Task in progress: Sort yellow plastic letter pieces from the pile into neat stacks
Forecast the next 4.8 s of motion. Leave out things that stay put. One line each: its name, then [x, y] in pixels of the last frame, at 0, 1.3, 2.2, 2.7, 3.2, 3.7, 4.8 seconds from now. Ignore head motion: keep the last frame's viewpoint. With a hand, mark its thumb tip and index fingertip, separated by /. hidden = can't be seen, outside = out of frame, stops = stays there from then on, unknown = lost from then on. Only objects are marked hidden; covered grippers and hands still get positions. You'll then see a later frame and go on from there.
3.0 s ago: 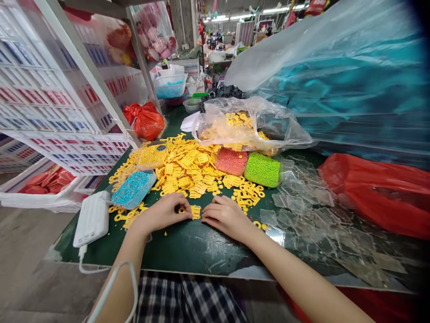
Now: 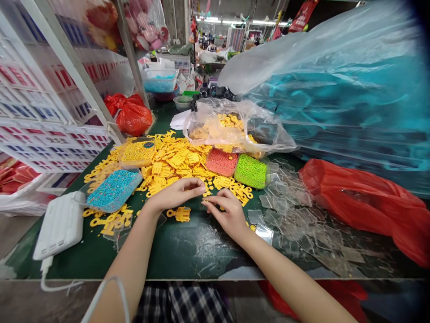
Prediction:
left hand: [207, 190]/[203, 197] [161, 201]/[163, 204] [175, 216]/[183, 211] [177, 220]/[183, 213] stops
right hand: [203, 203]/[198, 202] [189, 216]/[191, 217] [181, 222]/[182, 222] [181, 221]/[184, 223] [182, 222]/[186, 223] [187, 213]/[192, 215] [185, 216]/[185, 214]

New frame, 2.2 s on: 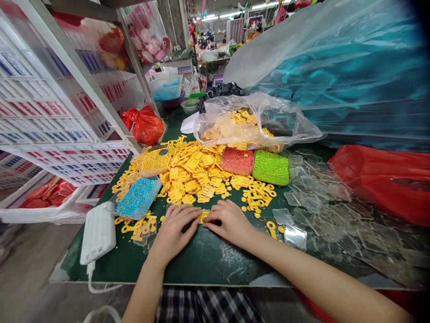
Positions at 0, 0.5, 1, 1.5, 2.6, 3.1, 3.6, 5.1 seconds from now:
left hand: [198, 220]/[205, 215] [201, 224]/[206, 216] [201, 224]/[205, 219] [201, 223]/[205, 215] [203, 226]/[205, 218] [246, 315]/outside unknown
right hand: [205, 226]/[206, 226] [204, 225]/[207, 226] [206, 226]/[209, 226] [209, 216]/[214, 219] [207, 220]/[207, 217] [220, 193]/[219, 191] [215, 206]/[213, 197] [203, 245]/[201, 234]

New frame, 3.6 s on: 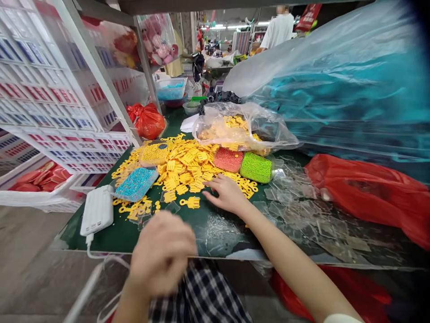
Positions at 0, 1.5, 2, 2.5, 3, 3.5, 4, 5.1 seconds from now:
clear plastic square cover: hidden hidden hidden hidden hidden [207, 193] [194, 196] [196, 195]
right hand: [204, 193]/[204, 186] [191, 217]/[190, 211] unknown

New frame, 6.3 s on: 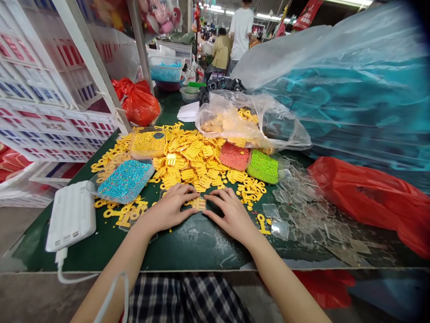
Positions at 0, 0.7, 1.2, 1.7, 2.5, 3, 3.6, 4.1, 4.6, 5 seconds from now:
yellow plastic toy base with ring handle: [198, 205] [198, 204] [198, 206] [201, 202] [258, 108] [251, 151] hidden hidden hidden hidden
clear plastic square cover: [200, 204] [200, 203] [199, 205] [203, 203] [263, 107] [255, 151] hidden hidden hidden hidden
left hand: [198, 210]/[203, 199] [199, 210]/[201, 197] [198, 208]/[199, 199] [199, 211]/[199, 197] [195, 201]/[195, 185] [198, 202]/[196, 186] [194, 199]/[193, 186] [200, 194]/[200, 193] [240, 182]/[241, 183] [226, 205]/[228, 207]
right hand: [203, 211]/[200, 198] [204, 210]/[202, 198] [203, 209]/[202, 200] [205, 200]/[203, 196] [271, 112]/[274, 112] [265, 156]/[264, 154] [259, 128]/[258, 127] [254, 223]/[247, 215] [262, 220]/[257, 210] [262, 219]/[258, 210]

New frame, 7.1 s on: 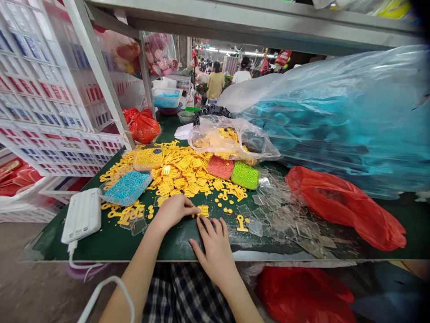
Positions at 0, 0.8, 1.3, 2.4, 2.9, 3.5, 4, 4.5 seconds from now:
yellow plastic toy base with ring handle: [202, 211] [197, 215] [197, 215] [196, 215] [196, 214] [192, 214] stops
left hand: [200, 210]/[196, 215] [211, 199]/[209, 200] [207, 199]/[204, 202] [194, 210]/[193, 213] [196, 215]/[195, 219] [222, 162]/[218, 165] [219, 172]/[215, 169] [220, 161]/[219, 162]

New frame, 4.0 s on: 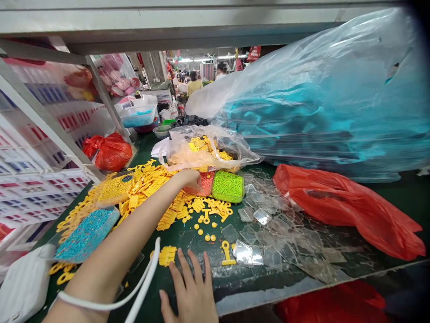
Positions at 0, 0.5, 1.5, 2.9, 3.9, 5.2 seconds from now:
clear tray of red beads: [203, 184] [200, 183] [200, 183] [187, 197] [196, 193] [202, 194]
left hand: [199, 189]/[195, 187] [198, 177]/[198, 178] [188, 178]/[189, 174] [167, 194]/[170, 186] [180, 185]/[180, 186] [198, 199]/[194, 202]
right hand: [158, 287]/[166, 265] [157, 286]/[167, 266] [158, 285]/[166, 268] [166, 291]/[166, 279] [165, 285]/[167, 275] [167, 285]/[167, 277]

